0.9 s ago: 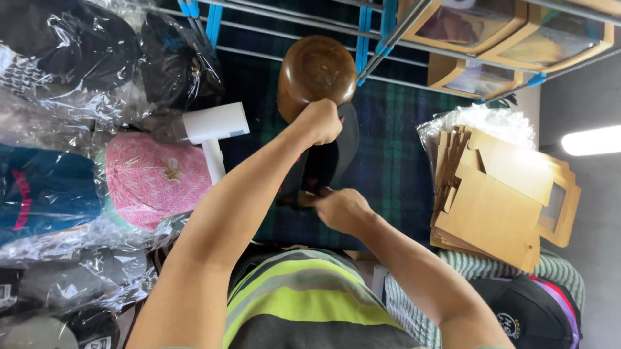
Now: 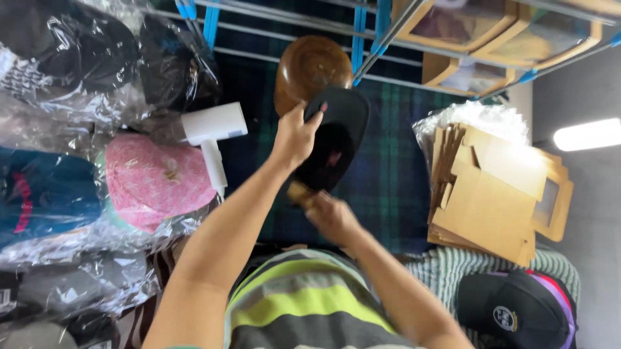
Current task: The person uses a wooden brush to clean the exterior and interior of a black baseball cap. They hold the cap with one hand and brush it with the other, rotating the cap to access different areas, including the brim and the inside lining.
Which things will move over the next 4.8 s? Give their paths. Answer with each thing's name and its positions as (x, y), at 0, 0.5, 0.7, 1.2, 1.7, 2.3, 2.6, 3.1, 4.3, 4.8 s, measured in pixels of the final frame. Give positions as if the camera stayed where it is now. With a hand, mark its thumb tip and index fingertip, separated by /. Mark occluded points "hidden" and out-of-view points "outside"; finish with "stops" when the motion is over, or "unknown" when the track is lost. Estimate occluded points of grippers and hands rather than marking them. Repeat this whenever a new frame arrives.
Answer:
black baseball cap: (333, 143) (312, 166) (317, 177) (312, 177) (315, 172) (312, 173) (320, 173) (315, 169) (305, 180) (302, 173)
wooden brush: (303, 195) (335, 161) (311, 145) (311, 152) (370, 138) (351, 134) (333, 136) (287, 194) (386, 176) (389, 177)
left hand: (320, 114)/(317, 110) (289, 167)/(289, 148) (291, 182)/(291, 157) (285, 177)/(282, 156) (275, 167)/(276, 157) (276, 166)/(276, 159) (276, 159)/(278, 155) (262, 169)/(265, 161) (267, 211)/(255, 199) (282, 220)/(278, 200)
right hand: (315, 209)/(315, 196) (343, 194)/(350, 175) (325, 174)/(323, 163) (333, 173)/(331, 156) (351, 161)/(357, 145) (350, 165)/(351, 147) (338, 171)/(340, 154) (312, 208)/(302, 193) (386, 181)/(388, 182) (335, 181)/(351, 159)

